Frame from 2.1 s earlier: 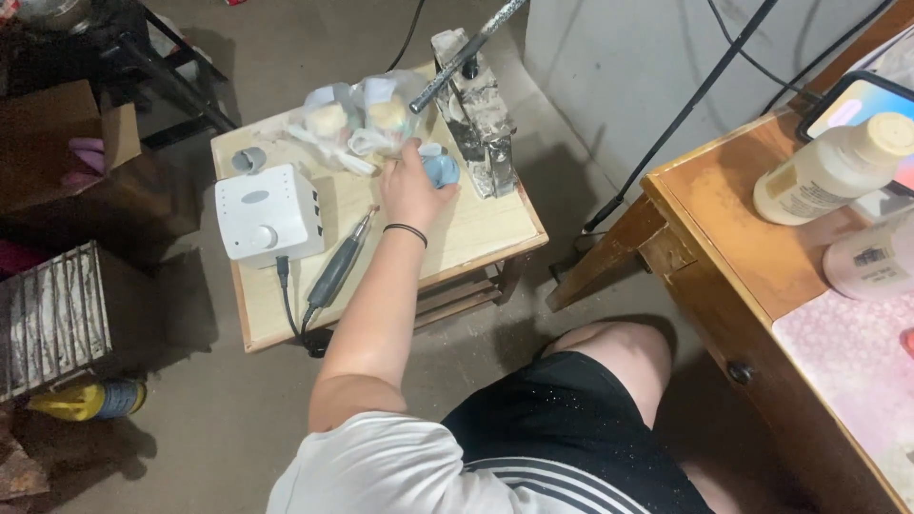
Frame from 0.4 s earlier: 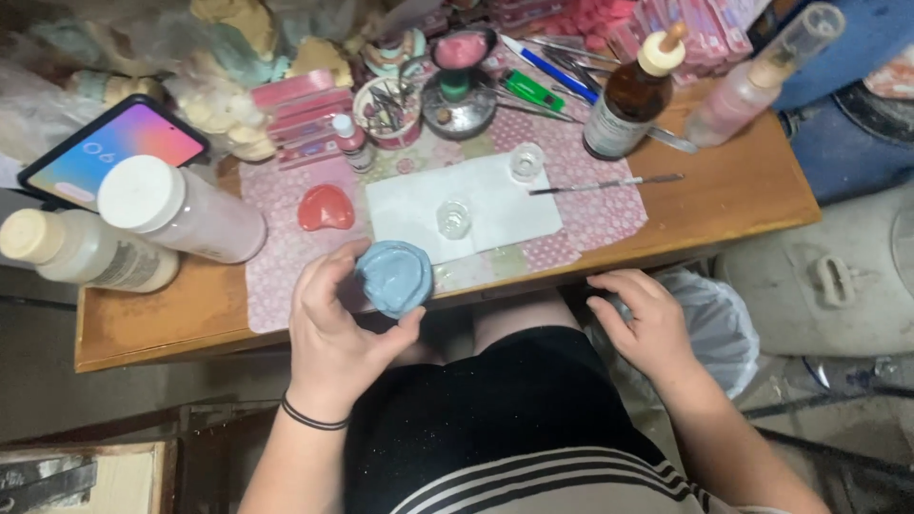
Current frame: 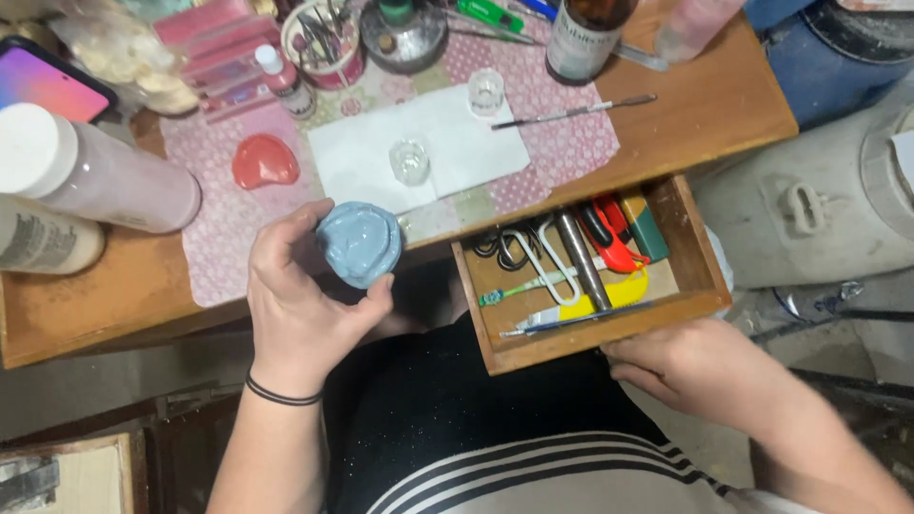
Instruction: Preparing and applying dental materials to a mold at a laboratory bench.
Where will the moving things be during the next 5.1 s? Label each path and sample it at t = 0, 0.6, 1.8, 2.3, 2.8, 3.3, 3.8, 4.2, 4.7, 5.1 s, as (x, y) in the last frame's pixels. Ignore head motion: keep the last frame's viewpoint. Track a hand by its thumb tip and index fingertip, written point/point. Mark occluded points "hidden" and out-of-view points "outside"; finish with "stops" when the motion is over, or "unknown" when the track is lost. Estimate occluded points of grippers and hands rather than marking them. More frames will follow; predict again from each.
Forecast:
blue dental mold: (360, 243) (354, 258) (356, 259) (373, 274) (408, 265) (419, 264) (428, 267) (432, 269) (440, 284) (429, 286)
wooden tool drawer: (588, 278) (590, 297) stops
blue-handled paintbrush: (578, 318) (578, 318) (593, 344) (680, 235) (577, 287) (588, 317) (596, 315) (612, 294) (621, 275) (634, 307)
left hand: (383, 272)/(302, 223) (387, 288)/(300, 248) (390, 283)/(309, 248) (404, 295)/(323, 302) (433, 295)/(380, 273) (448, 297)/(384, 255) (455, 302)/(389, 251) (453, 297)/(404, 269) (456, 313)/(407, 311) (449, 317)/(391, 313)
right hand: (619, 372)/(612, 356) (559, 335)/(566, 328) (565, 339)/(566, 330) (633, 267)/(611, 221) (492, 284)/(476, 270) (500, 289)/(483, 289) (503, 279)/(491, 279) (506, 270)/(497, 271) (528, 267)/(512, 267) (533, 284)/(520, 284)

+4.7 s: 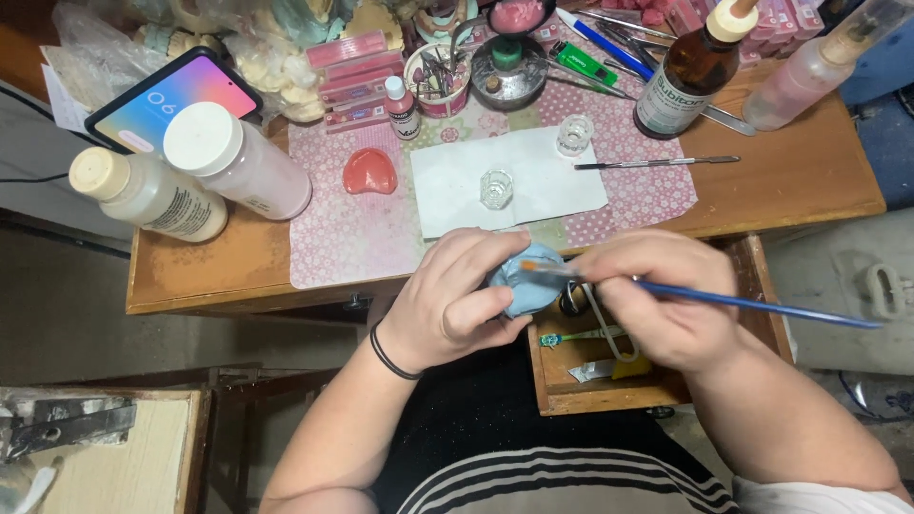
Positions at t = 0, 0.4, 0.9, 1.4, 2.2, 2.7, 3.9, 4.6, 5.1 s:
blue dental mold: (530, 277) (520, 277) (528, 283) (550, 278) (546, 283) (516, 276) (553, 272) (547, 278) (525, 276)
blue-handled paintbrush: (700, 296) (712, 324) (641, 280) (632, 280) (663, 273) (685, 250) (614, 288) (654, 274) (699, 268)
left hand: (534, 309)/(506, 291) (527, 312)/(493, 289) (542, 324)/(508, 280) (548, 294)/(544, 297) (552, 320)/(529, 288) (534, 320)/(472, 256) (545, 301)/(543, 285) (552, 308)/(529, 277) (540, 314)/(498, 257)
right hand: (610, 276)/(594, 275) (617, 289)/(602, 290) (576, 273)/(605, 268) (573, 278)/(620, 275) (618, 258)/(642, 252) (625, 240)/(669, 233) (556, 283)/(596, 256) (600, 264)/(633, 234) (599, 271)/(585, 266)

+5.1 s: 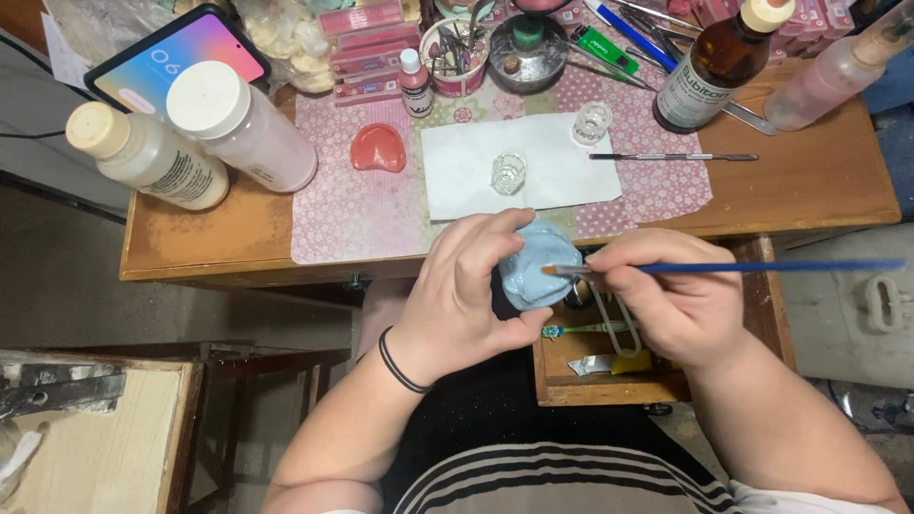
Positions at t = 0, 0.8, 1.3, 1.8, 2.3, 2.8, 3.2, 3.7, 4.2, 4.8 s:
blue-handled paintbrush: (721, 267) (724, 271) (722, 300) (744, 332) (748, 318) (743, 304) (733, 339) (722, 330) (690, 361) (671, 301)
left hand: (550, 305)/(514, 244) (552, 313)/(517, 242) (547, 316)/(518, 274) (539, 299)/(500, 276) (538, 305)/(471, 239) (533, 310)/(468, 229) (537, 312)/(476, 230) (547, 310)/(479, 228) (546, 299)/(496, 229) (557, 308)/(524, 250)
right hand: (615, 264)/(601, 258) (624, 253)/(611, 250) (625, 281)/(598, 268) (619, 290)/(599, 291) (617, 294)/(597, 289) (624, 270)/(607, 271) (615, 311)/(599, 304) (598, 304)/(587, 305) (588, 325)/(572, 318) (574, 279)/(568, 280)

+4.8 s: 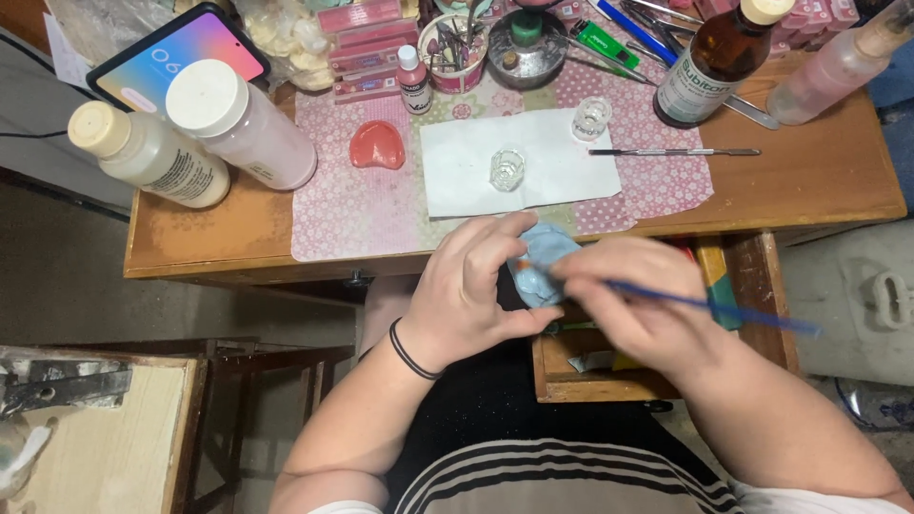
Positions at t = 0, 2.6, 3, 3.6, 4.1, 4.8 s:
blue dental mold: (544, 264) hidden hidden (431, 185) stops
right hand: (571, 275)/(565, 276) outside outside (688, 341)/(705, 313) (672, 273)/(662, 254) (628, 135)/(628, 124)

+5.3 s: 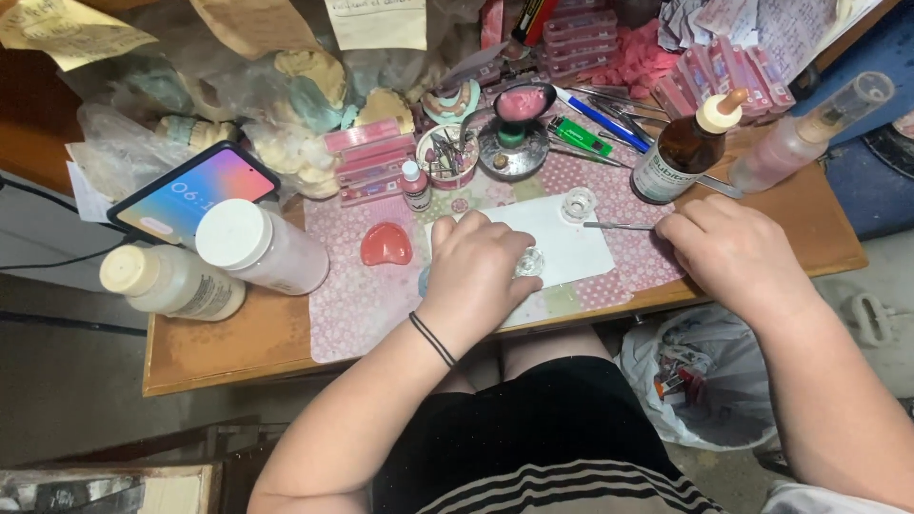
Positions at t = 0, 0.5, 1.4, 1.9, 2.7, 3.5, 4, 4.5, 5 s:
metal spatula: (643, 227) (667, 229) (646, 223) (636, 305) (469, 315) (497, 275) (800, 234) (729, 288) (558, 248)
clear jar of pink powder: (271, 253) (271, 253) (271, 253) (263, 250) (429, 293) (425, 293) (398, 260) (445, 219) (449, 237)
white jar lid: (231, 233) (231, 233) (231, 233) (243, 230) (432, 298) (467, 299) (727, 243) stops
left hand: (539, 284)/(524, 253) (538, 281)/(506, 266) (420, 269)/(357, 244) (317, 250)/(223, 243) (468, 323)/(398, 264) (463, 324)/(406, 257) (447, 293)/(374, 220) (464, 260)/(425, 179) (461, 266)/(437, 193)
right hand: (680, 239)/(673, 233) (655, 260)/(644, 235) (655, 224)/(654, 214) (598, 282)/(575, 264) (425, 346)/(452, 293) (477, 321)/(501, 314) (687, 269)/(755, 258) (714, 283)/(701, 253) (551, 239)/(535, 242)

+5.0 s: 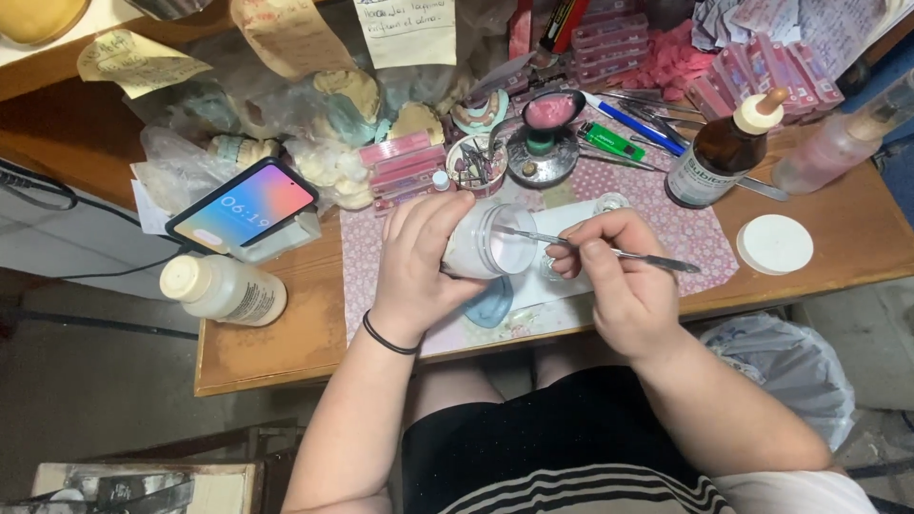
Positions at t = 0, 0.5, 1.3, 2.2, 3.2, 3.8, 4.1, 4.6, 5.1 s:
metal spatula: (597, 248) (589, 240) (655, 264) (585, 257) (673, 252) (643, 305) (669, 271) (574, 268) (619, 257)
left hand: (497, 268)/(475, 196) (500, 273)/(477, 204) (478, 252)/(461, 194) (488, 264)/(479, 209) (471, 256)/(454, 197) (480, 260)/(457, 201) (483, 260)/(454, 205) (479, 256)/(463, 210) (468, 252)/(457, 204)
right hand: (589, 240)/(572, 243) (597, 224)/(576, 235) (673, 252)/(653, 259) (579, 247)/(557, 256) (696, 237)/(667, 245) (651, 308)/(629, 299) (699, 278)/(669, 269) (565, 260)/(542, 263) (649, 247)/(614, 252)

